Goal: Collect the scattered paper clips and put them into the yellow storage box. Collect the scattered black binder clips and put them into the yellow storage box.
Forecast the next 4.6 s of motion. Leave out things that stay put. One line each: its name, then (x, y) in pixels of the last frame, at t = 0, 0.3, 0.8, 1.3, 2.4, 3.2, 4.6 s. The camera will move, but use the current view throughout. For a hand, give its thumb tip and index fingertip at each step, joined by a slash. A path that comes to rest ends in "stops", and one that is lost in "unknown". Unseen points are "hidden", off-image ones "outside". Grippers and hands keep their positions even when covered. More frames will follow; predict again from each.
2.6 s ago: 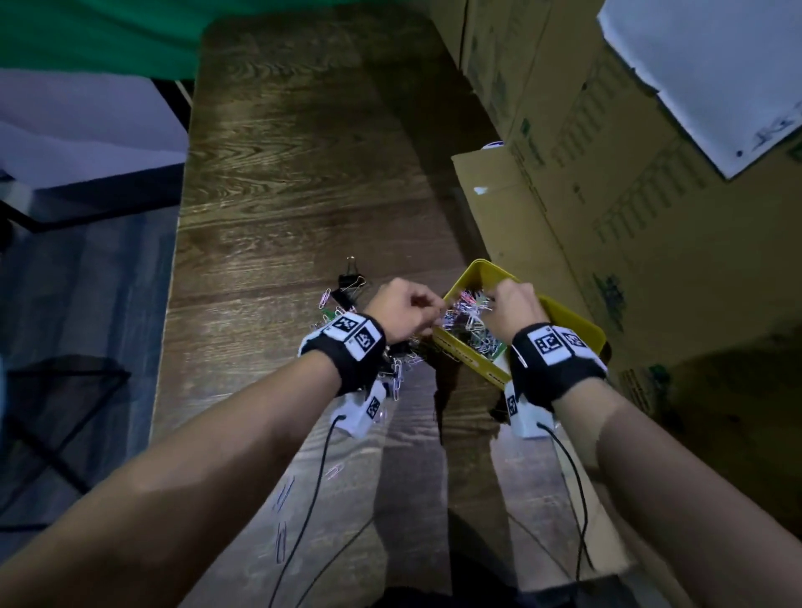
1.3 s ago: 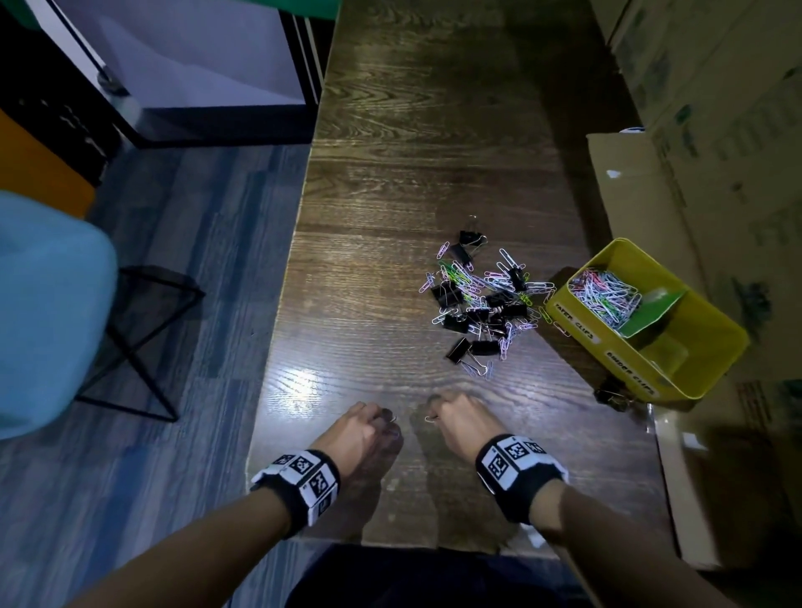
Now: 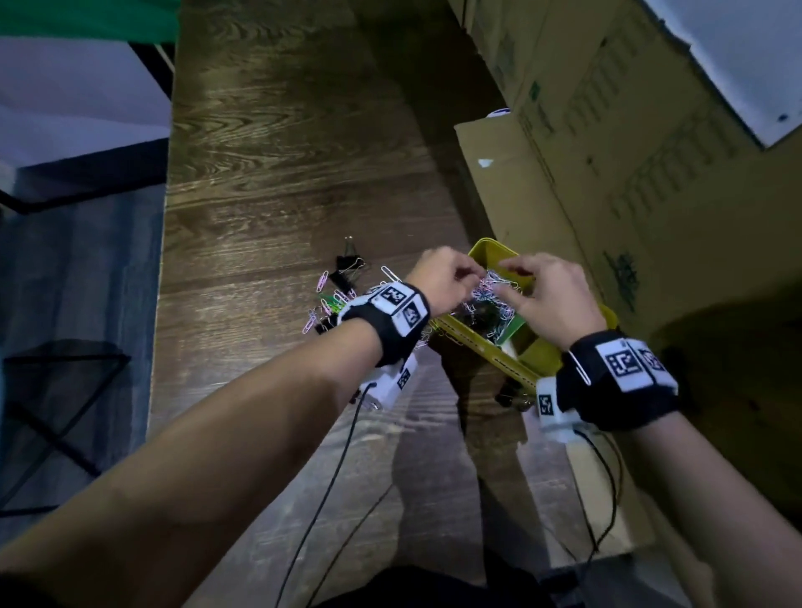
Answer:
yellow storage box: (526, 320) (525, 311) (545, 256) (545, 263) stops
black binder clip: hidden hidden hidden hidden (312, 293) (302, 249) (302, 249)
left hand: (477, 277)/(485, 275) (391, 294)/(390, 286) (413, 341)/(406, 313) (352, 300)/(349, 282) (309, 296)/(303, 296) (344, 353)/(343, 341) (350, 405)/(359, 389)
right hand: (493, 286)/(499, 265) (483, 343)/(475, 327) (512, 275)/(506, 267) (428, 281)/(419, 257) (412, 279)/(404, 252) (377, 339)/(374, 326) (441, 355)/(434, 337)

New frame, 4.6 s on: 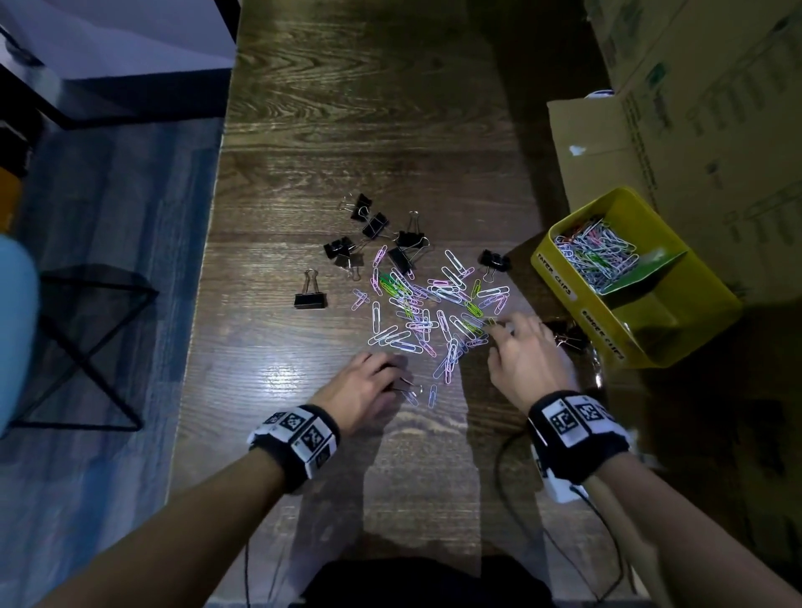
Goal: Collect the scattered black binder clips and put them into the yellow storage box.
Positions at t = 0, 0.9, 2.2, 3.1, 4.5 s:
bunch of colored paper clips: (429, 316) (429, 316) (433, 329) (457, 370) (433, 405)
black binder clip: (400, 259) (408, 254) (394, 233) stops
left hand: (397, 395)/(406, 379) (399, 262)/(412, 238) (406, 303)/(401, 265) (448, 353)/(457, 319) (423, 394)/(429, 371)
right hand: (500, 359)/(495, 338) (474, 295)/(472, 265) (460, 326)/(477, 282) (454, 377)/(476, 321) (456, 405)/(446, 380)

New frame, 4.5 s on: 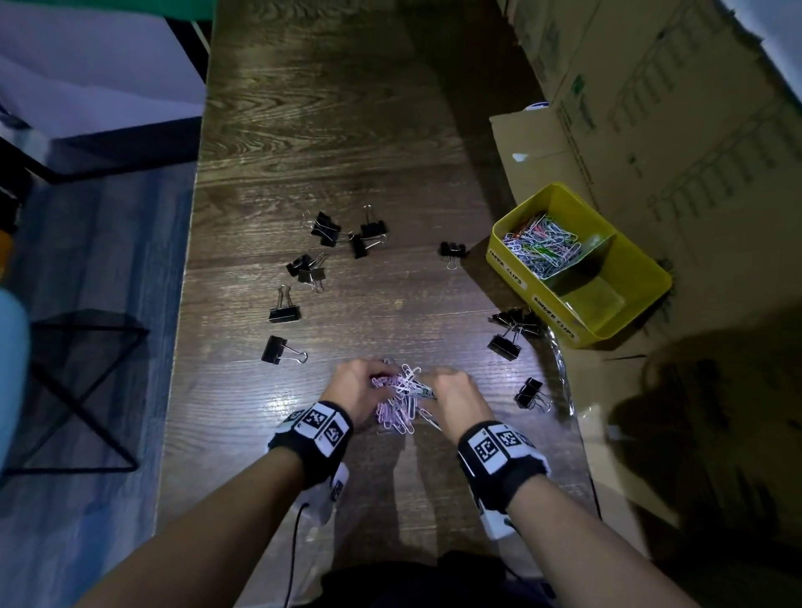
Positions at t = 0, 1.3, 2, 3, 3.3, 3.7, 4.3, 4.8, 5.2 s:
yellow storage box: (578, 266) (578, 266) (578, 266) (578, 266) (578, 266) (578, 266) (578, 266) (566, 252) (528, 262)
bunch of colored paper clips: (402, 397) (443, 371) (429, 412) (393, 401) stops
handful of colored paper clips: hidden (582, 225) (533, 233) hidden hidden hidden hidden hidden hidden
handful of colored paper clips: hidden hidden hidden hidden hidden (363, 361) (529, 205) hidden hidden
handful of colored paper clips: hidden hidden hidden hidden hidden (427, 382) (524, 278) (572, 184) (487, 232)
left hand: (394, 389)/(399, 368) (548, 228)/(542, 230) (452, 409)/(474, 382) (383, 400)/(394, 377) (373, 400)/(374, 395) (350, 371)/(353, 361) (508, 217)/(514, 208) (536, 261)/(520, 265) (491, 286)/(489, 288)
right hand: (427, 396)/(416, 375) (570, 236)/(589, 205) (519, 234)/(540, 197) (405, 412)/(411, 391) (419, 401)/(416, 384) (422, 391)/(426, 359) (514, 283)/(531, 254) (558, 195)/(572, 174) (488, 241)/(490, 219)

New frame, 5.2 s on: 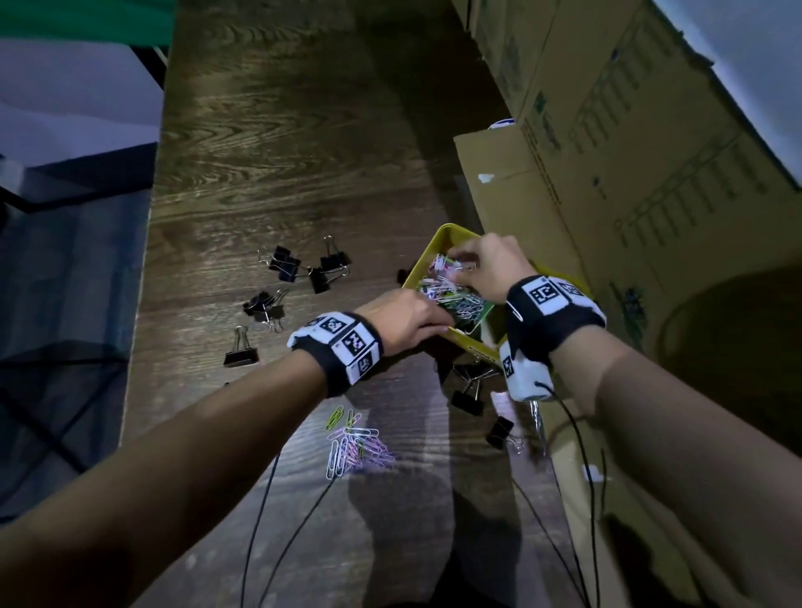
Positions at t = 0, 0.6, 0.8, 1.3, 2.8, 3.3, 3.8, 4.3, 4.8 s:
yellow storage box: (491, 295) (452, 308) stops
bunch of colored paper clips: (357, 446) (357, 446) (370, 453) (355, 458) (353, 462) (353, 462) (353, 462) (351, 469) (355, 473)
left hand: (449, 326)/(450, 325) (354, 422)/(352, 394) (361, 452)/(362, 421) (342, 465)/(361, 430) (414, 278)/(421, 263) (353, 316)/(378, 316) (265, 466)/(285, 447) (338, 483)/(346, 423) (350, 483)/(353, 451)
right hand: (446, 276)/(449, 252) (362, 437)/(364, 408) (367, 497)/(375, 415) (375, 463)/(370, 453) (401, 318)/(410, 295) (419, 290)/(421, 267) (377, 318)/(378, 303) (356, 492)/(357, 419) (365, 472)/(365, 471)

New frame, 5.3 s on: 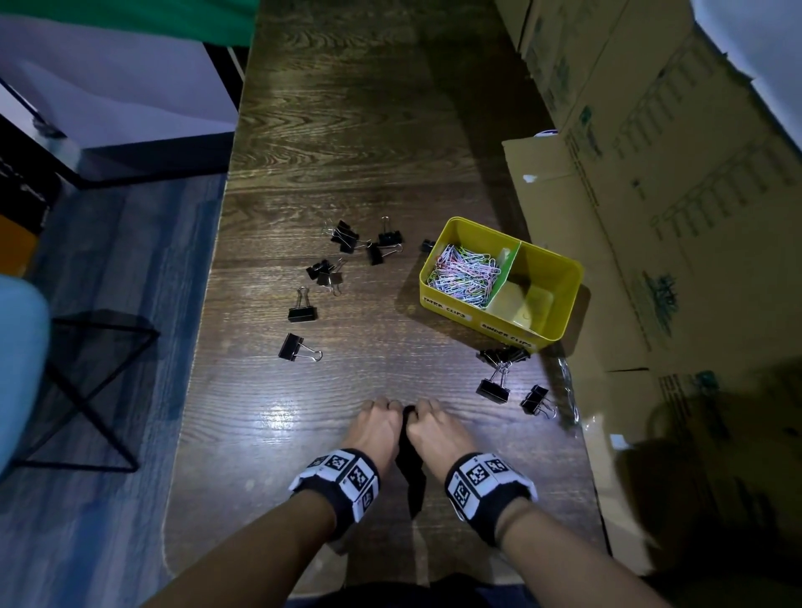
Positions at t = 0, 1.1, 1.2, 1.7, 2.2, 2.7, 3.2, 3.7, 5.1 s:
bunch of colored paper clips: hidden (359, 404) (360, 413) (392, 422) (371, 404) (349, 386) (463, 249) (465, 266) hidden
small bunch of paper clips: hidden (439, 394) (439, 395) (413, 415) (417, 405) (422, 395) (490, 237) hidden hidden
black binder clip: (427, 246) (427, 246) (427, 246) (427, 246) (427, 246) (427, 246) hidden hidden (428, 318)
black binder clip: (348, 242) (348, 242) (348, 242) (348, 242) (348, 242) (348, 242) (348, 242) hidden (371, 289)
left hand: (386, 420)/(396, 400) (356, 404)/(370, 398) (366, 403)/(373, 405) (392, 426)/(392, 417) (391, 422)/(384, 424) (358, 384)/(353, 383) (469, 230)/(482, 240) (415, 218)/(425, 223) (418, 330)/(427, 302)
right hand: (428, 425)/(417, 409) (439, 392)/(427, 396) (433, 392)/(429, 397) (405, 429)/(408, 409) (415, 416)/(416, 422) (420, 400)/(425, 406) (484, 235)/(478, 251) (486, 275)/(481, 265) (507, 346)/(522, 318)

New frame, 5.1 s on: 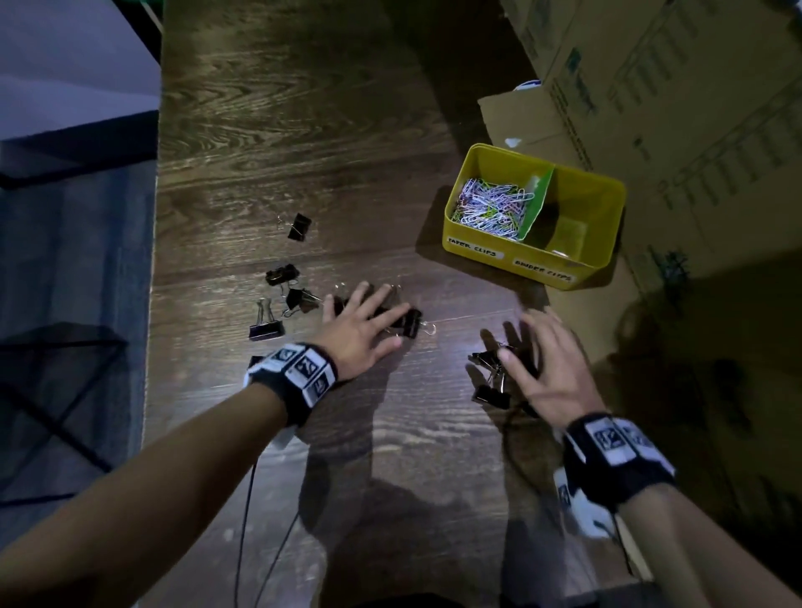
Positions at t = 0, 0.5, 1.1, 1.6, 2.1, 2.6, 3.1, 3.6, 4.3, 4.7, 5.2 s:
black binder clip: (357, 234) (357, 234) (357, 234) (391, 330) (406, 340) (404, 338) (404, 338) (404, 338) (404, 338) (404, 338) hidden
black binder clip: (341, 254) (341, 254) (341, 254) (370, 310) (399, 368) (403, 367) (403, 367) (403, 367) (403, 367) (403, 367) hidden
black binder clip: (338, 306) (357, 326) (357, 326) (369, 314) (383, 334) (381, 331) (381, 331) (381, 331) (381, 331) (381, 331) hidden
black binder clip: (282, 275) (278, 299) (273, 329) hidden hidden hidden hidden hidden hidden hidden hidden
black binder clip: (491, 396) (452, 378) (434, 385) (414, 387) hidden hidden hidden hidden hidden hidden hidden
black binder clip: hidden hidden (458, 383) (448, 400) (438, 417) (453, 431) (474, 431) (490, 408) (513, 374) (627, 231) hidden
black binder clip: (491, 361) (452, 355) (428, 350) (429, 348) (430, 346) (439, 345) (439, 345) (439, 345) (439, 345) (439, 345) hidden
black binder clip: hidden hidden hidden hidden hidden (369, 420) (368, 435) (329, 437) (394, 427) (327, 402) (499, 220)
left hand: (400, 338)/(408, 303) (326, 253)/(317, 230) (263, 318)/(245, 289) (376, 346)/(362, 312) (388, 403)/(366, 356) (408, 429)/(366, 383) (372, 450)/(368, 410) (341, 455)/(350, 446) (410, 434)/(393, 407) (335, 393)/(355, 382) (498, 202)/(529, 201)
right hand: (503, 351)/(517, 315) (428, 371)/(462, 315) (425, 420)/(483, 314) (387, 422)/(405, 320) (404, 429)/(441, 342) (426, 448)/(456, 388) (451, 442)/(462, 396) (423, 430)/(439, 396) (506, 372)/(499, 356) (623, 221)/(611, 221) (588, 252)/(604, 225)

